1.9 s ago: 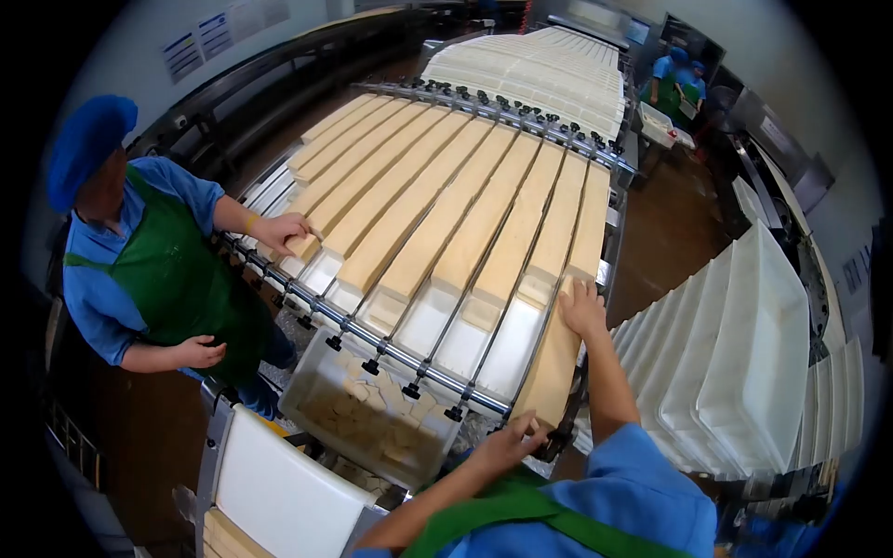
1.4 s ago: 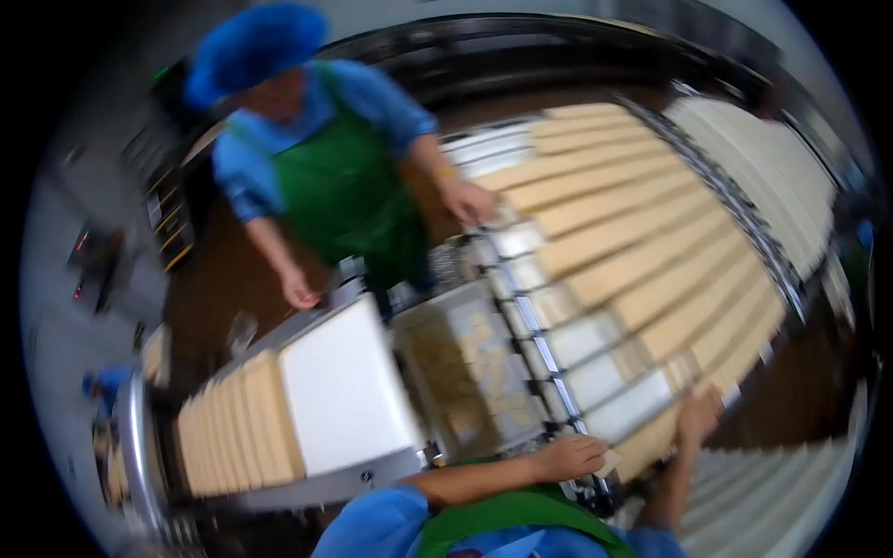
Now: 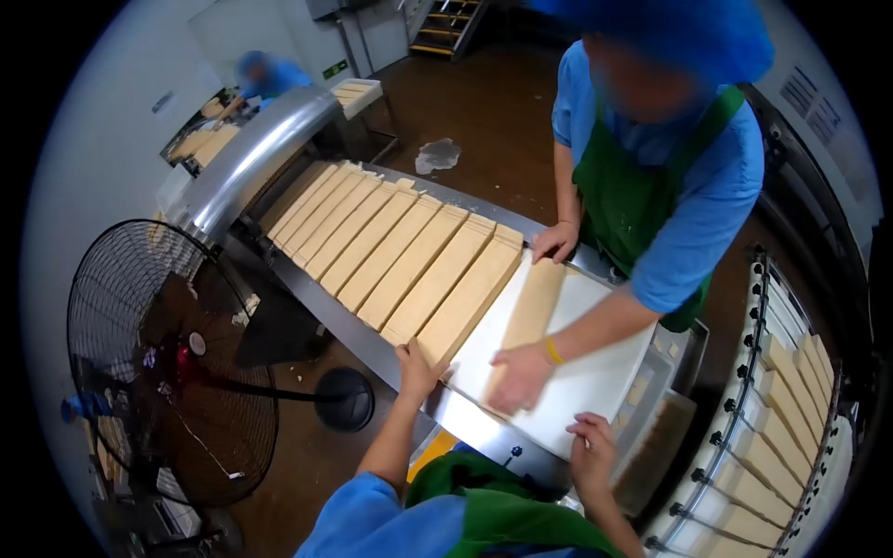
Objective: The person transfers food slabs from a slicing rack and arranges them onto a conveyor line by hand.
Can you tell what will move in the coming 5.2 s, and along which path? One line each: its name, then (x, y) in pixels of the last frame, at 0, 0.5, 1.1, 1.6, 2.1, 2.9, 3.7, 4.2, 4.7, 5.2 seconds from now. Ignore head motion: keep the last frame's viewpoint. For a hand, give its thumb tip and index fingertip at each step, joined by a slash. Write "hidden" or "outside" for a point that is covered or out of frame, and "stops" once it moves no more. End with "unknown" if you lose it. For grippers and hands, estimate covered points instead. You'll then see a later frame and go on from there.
long beige food slab: (467, 300) (479, 291) (481, 295) (601, 389) outside outside outside hidden hidden hidden
left hand: (441, 363)/(413, 338) (457, 365)/(426, 332) (460, 366)/(427, 332) (536, 405)/(538, 367) outside/(666, 544) outside (666, 533)/(695, 510) (627, 478)/(638, 460) (461, 376)/(442, 361) (446, 362)/(419, 334)
right hand: (578, 431)/(573, 430) (492, 272)/(519, 255) (491, 249)/(513, 234) (642, 370)/(671, 384) outside outside (658, 556)/(682, 545) (679, 523)/(700, 511) (605, 478)/(611, 475) (502, 347)/(509, 331)

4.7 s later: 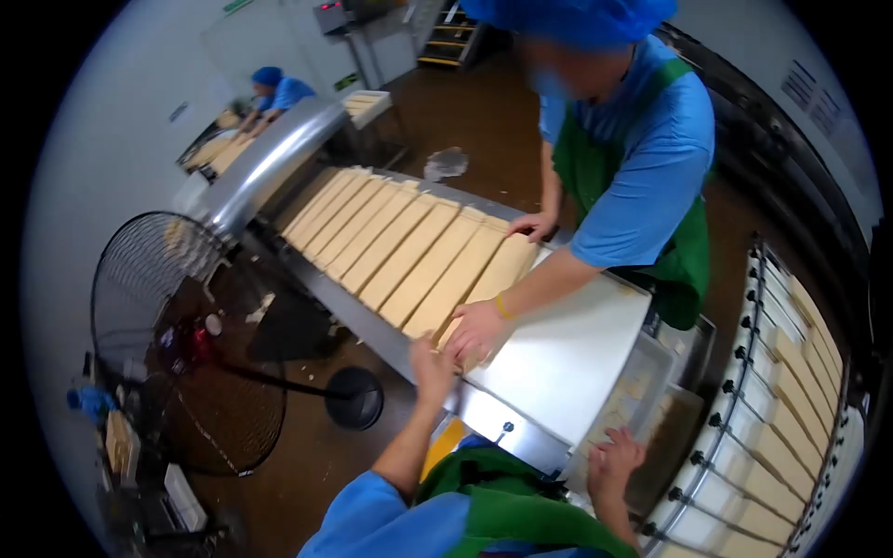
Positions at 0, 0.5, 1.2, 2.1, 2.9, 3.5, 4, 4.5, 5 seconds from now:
long beige food slab: (455, 283) (464, 273) (497, 290) (691, 525) (717, 543) (727, 551) (729, 548) (730, 544) (731, 541)
left hand: (455, 349)/(437, 334) (443, 339)/(418, 313) (459, 353)/(436, 318) (643, 522)/(678, 491) (673, 535)/(699, 512) (608, 454)/(627, 438) unknown
right hand: (597, 452)/(602, 449) (492, 319)/(498, 304) (515, 256)/(545, 247) (716, 528)/(709, 536) (719, 530)/(732, 531) (682, 528)/(693, 518) unknown

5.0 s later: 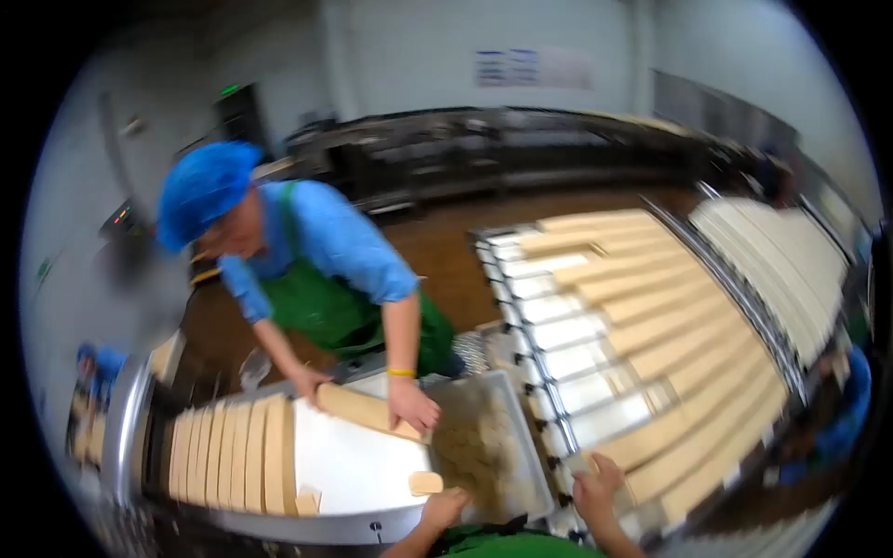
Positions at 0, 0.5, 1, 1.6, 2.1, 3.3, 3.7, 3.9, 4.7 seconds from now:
left hand: (465, 504)/(471, 499) (468, 503)/(466, 500) (466, 501)/(471, 497) (467, 502)/(470, 498) (463, 503)/(467, 500) (462, 505)/(467, 500) (437, 509)/(441, 503) (383, 506)/(385, 499) (298, 499)/(271, 489)
right hand: (578, 483)/(578, 476) (581, 479)/(581, 477) (586, 478)/(582, 475) (586, 475)/(585, 475) (590, 476)/(587, 470) (581, 468)/(585, 453) (541, 480)/(547, 463) (469, 496)/(469, 491) (280, 432)/(286, 408)

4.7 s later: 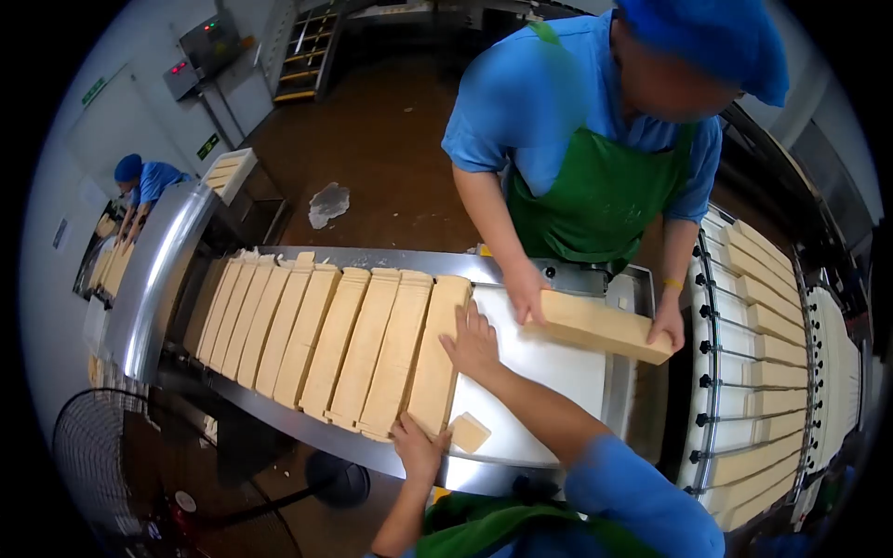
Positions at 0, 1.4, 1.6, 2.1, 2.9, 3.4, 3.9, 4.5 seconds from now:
long beige food slab: (438, 357) (746, 436) (753, 434) (757, 434) (760, 440) hidden hidden hidden
long beige food slab: hidden hidden hidden (559, 399) (483, 387) (450, 367) (512, 388) (737, 409)
left hand: (446, 436)/(405, 415) (708, 455)/(722, 413) (724, 451)/(735, 415) (723, 440)/(733, 411) (464, 445)/(418, 438) (457, 440)/(416, 427) (483, 448)/(450, 420) (643, 433)/(650, 393)
right hand: (444, 338)/(463, 306) (753, 424)/(748, 434) (758, 418)/(753, 424) (759, 417)/(768, 422) (625, 406)/(629, 391) (468, 323)/(484, 295) (497, 321)/(528, 301) (733, 385)/(746, 390)

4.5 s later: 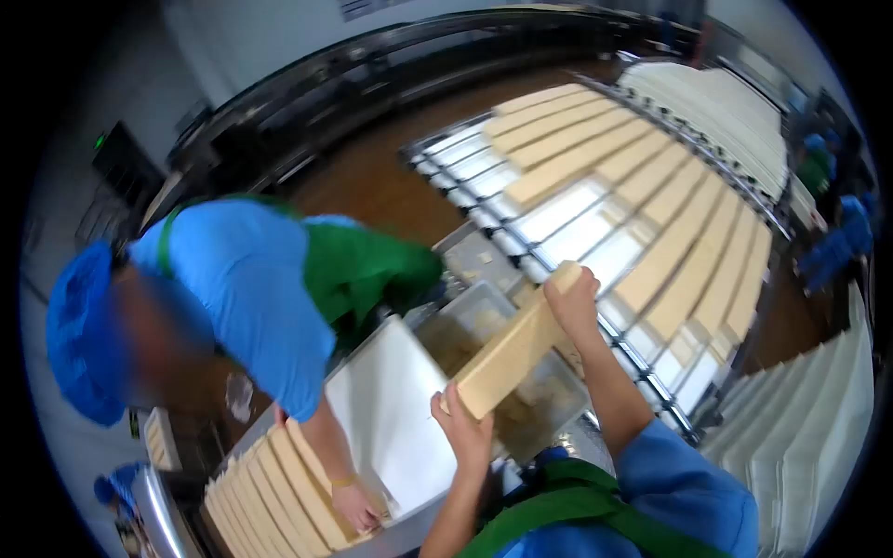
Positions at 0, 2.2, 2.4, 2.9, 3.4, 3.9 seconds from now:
long beige food slab: (516, 345) (654, 244) (647, 248) (646, 244) (650, 244) (627, 269)
small stack of beige slices: hidden (458, 432) (441, 453) (397, 505) stops
left hand: (486, 413)/(448, 385) (492, 447)/(472, 447) (520, 438)/(502, 429) (522, 428)/(519, 430) (518, 448)/(516, 442) (368, 541)/(346, 549)
right hand: (547, 284)/(580, 264) (580, 295)/(572, 289) (579, 295)/(575, 293) (586, 292)/(579, 279) (588, 282)/(582, 276) (558, 323)/(553, 314)

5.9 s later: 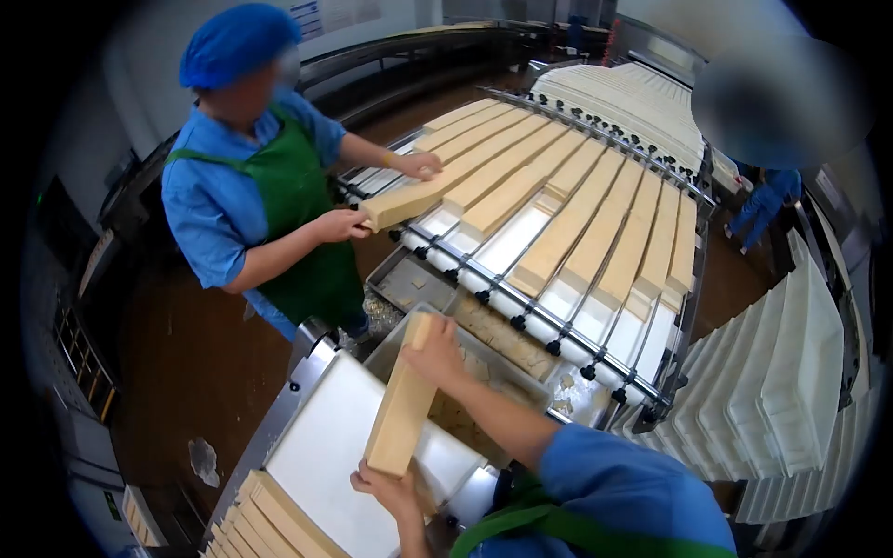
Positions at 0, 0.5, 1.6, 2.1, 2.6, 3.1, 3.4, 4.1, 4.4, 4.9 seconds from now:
long beige food slab: (406, 395) (479, 266) (513, 234) (516, 229) (516, 229) hidden hidden hidden hidden hidden
long beige food slab: hidden hidden hidden hidden hidden (303, 550) (303, 550) (296, 532) (297, 530) (331, 496)
small stack of beige slices: hidden hidden (453, 300) (444, 382) (436, 459) (426, 479) (419, 494) (407, 518) stops
left hand: (401, 466)/(362, 460) (467, 306)/(434, 273) (480, 271)/(474, 261) unknown
right hand: (406, 347)/(433, 315) (517, 214)/(528, 218) (541, 194)/(555, 185) unknown

